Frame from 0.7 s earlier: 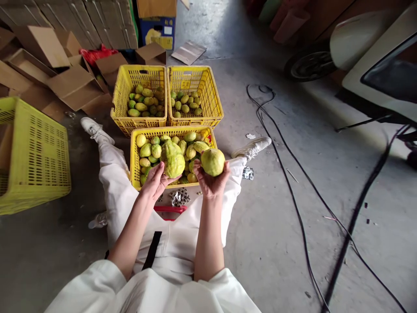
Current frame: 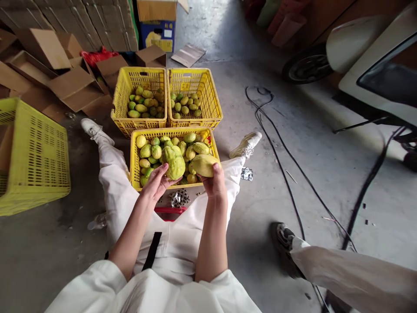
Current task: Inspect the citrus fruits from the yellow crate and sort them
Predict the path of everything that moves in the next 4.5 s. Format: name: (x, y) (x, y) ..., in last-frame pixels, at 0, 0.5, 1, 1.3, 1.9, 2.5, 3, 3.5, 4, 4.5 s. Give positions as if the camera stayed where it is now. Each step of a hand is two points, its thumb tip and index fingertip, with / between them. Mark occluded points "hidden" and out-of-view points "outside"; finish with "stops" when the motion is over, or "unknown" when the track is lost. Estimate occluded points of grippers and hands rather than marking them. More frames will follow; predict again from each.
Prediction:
oblong green-yellow citron: (205, 165) (203, 163) (200, 165) (197, 163) (201, 164) (200, 164) (199, 162) (198, 157) (201, 157) (206, 164)
left hand: (170, 162)/(169, 161) (165, 162)/(168, 156) (167, 165)/(164, 156) (169, 165)/(162, 155) (163, 163)/(161, 163) (166, 161)/(166, 160) (161, 164)/(164, 160) (170, 164)/(170, 164) (169, 164)/(170, 165) (175, 168)/(174, 166)
right hand: (214, 160)/(209, 157) (213, 158)/(209, 154) (209, 159)/(204, 153) (206, 159)/(199, 153) (211, 155)/(196, 156) (211, 153)/(198, 154) (208, 156)/(201, 157) (204, 158)/(202, 154) (214, 154)/(204, 155) (220, 156)/(204, 155)

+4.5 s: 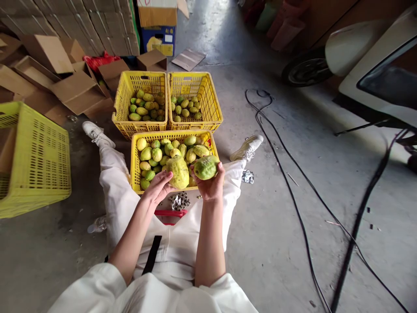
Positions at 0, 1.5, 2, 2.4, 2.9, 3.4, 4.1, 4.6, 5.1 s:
bumpy yellow-green citron: (177, 172) (174, 172) (167, 173) (165, 179) (146, 106) (149, 97) stops
oblong green-yellow citron: (206, 168) (197, 170) (189, 139) hidden hidden hidden hidden hidden hidden
left hand: (175, 172)/(174, 170) (169, 168)/(170, 166) (158, 168)/(162, 168) (158, 172)/(162, 175) (145, 135)/(141, 132) (171, 195)/(161, 193) (175, 192)/(164, 192) unknown
right hand: (220, 160)/(204, 158) (203, 163)/(202, 161) (203, 132)/(195, 138) (184, 175)/(185, 176) (193, 187)/(191, 184) (184, 198)/(181, 187) (181, 197)/(182, 189) (192, 185)/(190, 182) (189, 181)/(187, 182)

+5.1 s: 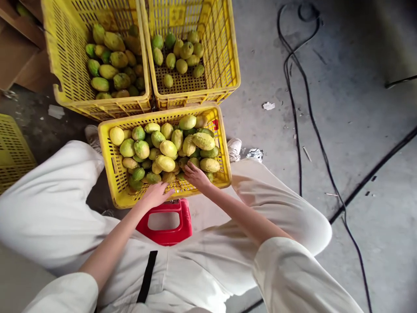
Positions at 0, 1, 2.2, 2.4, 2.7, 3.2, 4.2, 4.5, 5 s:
large wrinkled yellow citron: (168, 177) (163, 168) (149, 121) (140, 130) (135, 140) (147, 150) (148, 143) (151, 135) (152, 141)
smooth pale yellow citron: (166, 163) (184, 176) (201, 121) (201, 130) (188, 137) (194, 147) (195, 135) (207, 131) (192, 136)
left hand: (172, 186)/(168, 184) (166, 178)/(165, 162) (111, 89)/(147, 98) (118, 100)/(151, 110) (116, 122)/(138, 121) (140, 134)/(157, 136) (137, 117)/(158, 125) (130, 111)/(149, 113) (130, 120)/(154, 117)
right hand: (186, 179)/(184, 183) (187, 185)/(181, 168) (220, 109)/(190, 108) (217, 118)/(190, 117) (207, 130)/(188, 124) (207, 129)/(185, 134) (216, 115)/(183, 116) (226, 110)/(200, 105) (209, 126)/(188, 115)

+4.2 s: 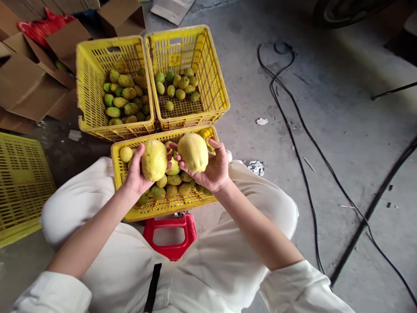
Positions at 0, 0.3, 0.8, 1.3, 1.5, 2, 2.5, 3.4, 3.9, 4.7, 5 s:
large wrinkled yellow citron: (154, 160) (156, 153) (156, 157) (156, 157) (155, 155) (151, 157) (146, 148) (142, 151) stops
smooth pale yellow citron: (193, 152) (202, 149) (190, 153) (193, 150) (197, 151) (196, 151) (194, 148) (186, 147) (188, 148) (195, 149) (187, 146)
left hand: (146, 140)/(161, 145) (141, 136)/(154, 136) (139, 142)/(159, 139) (147, 143)/(156, 139) (138, 140)/(154, 138) (150, 146)/(153, 140) (140, 138)/(141, 136) (127, 135)/(145, 129) (132, 135)/(152, 127) (132, 136)/(145, 131) (125, 134)/(145, 129)
right hand: (205, 138)/(181, 138) (213, 133)/(193, 130) (200, 146)/(184, 137) (202, 138)/(186, 134) (202, 134)/(187, 135) (203, 138)/(188, 136) (196, 139)/(189, 132) (196, 139)/(184, 134) (200, 139)/(186, 135) (200, 134)/(188, 133) (200, 140)/(187, 134)

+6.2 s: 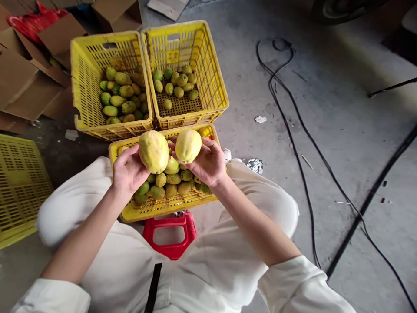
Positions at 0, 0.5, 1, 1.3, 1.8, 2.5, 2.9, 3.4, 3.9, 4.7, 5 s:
large wrinkled yellow citron: (154, 151) (151, 160) (141, 152) (148, 155) (149, 152) (161, 155) (156, 155) (145, 150) (163, 153) (159, 153) (163, 159)
smooth pale yellow citron: (188, 146) (193, 144) (199, 144) (193, 142) (198, 140) (191, 145) (188, 148) (194, 147) (186, 150) (183, 150) (185, 153)
left hand: (138, 142)/(140, 138) (144, 142)/(152, 141) (135, 135)/(144, 133) (136, 133)/(150, 138) (144, 137)/(148, 139) (152, 142)/(158, 140) (146, 139)/(156, 141) (134, 133)/(145, 134) (154, 146)/(159, 141) (156, 146)/(155, 138) (162, 149)/(164, 144)
right hand: (201, 134)/(187, 133) (206, 133)/(190, 131) (209, 126)/(194, 128) (204, 131)/(190, 129) (208, 130)/(196, 127) (204, 132)/(187, 129) (195, 133)/(183, 136) (198, 130)/(193, 133) (191, 141)/(190, 135) (191, 141)/(182, 139) (188, 141)/(180, 138)

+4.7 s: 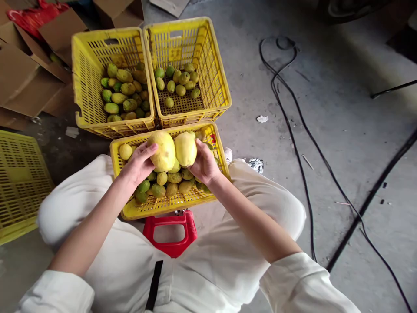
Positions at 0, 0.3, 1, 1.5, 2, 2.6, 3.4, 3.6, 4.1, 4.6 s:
large wrinkled yellow citron: (161, 151) (165, 157) (166, 158) (162, 158) (161, 155) (158, 154) (162, 158) stops
left hand: (159, 144)/(157, 135) (165, 147)/(166, 142) (164, 145)/(167, 146) (167, 146)/(166, 144) (162, 144)/(161, 142) (163, 148)/(160, 145) (168, 154)/(165, 143) (167, 154)/(164, 145) (162, 148)/(162, 146) (165, 151)/(162, 143)
right hand: (194, 140)/(184, 137) (191, 139)/(182, 136) (188, 144)/(184, 142) (183, 145)/(182, 140) (184, 145)/(181, 141) (184, 143)/(184, 138) (181, 143)/(180, 140) (183, 143)/(183, 139) (184, 140)/(182, 140) (184, 138)/(180, 140)

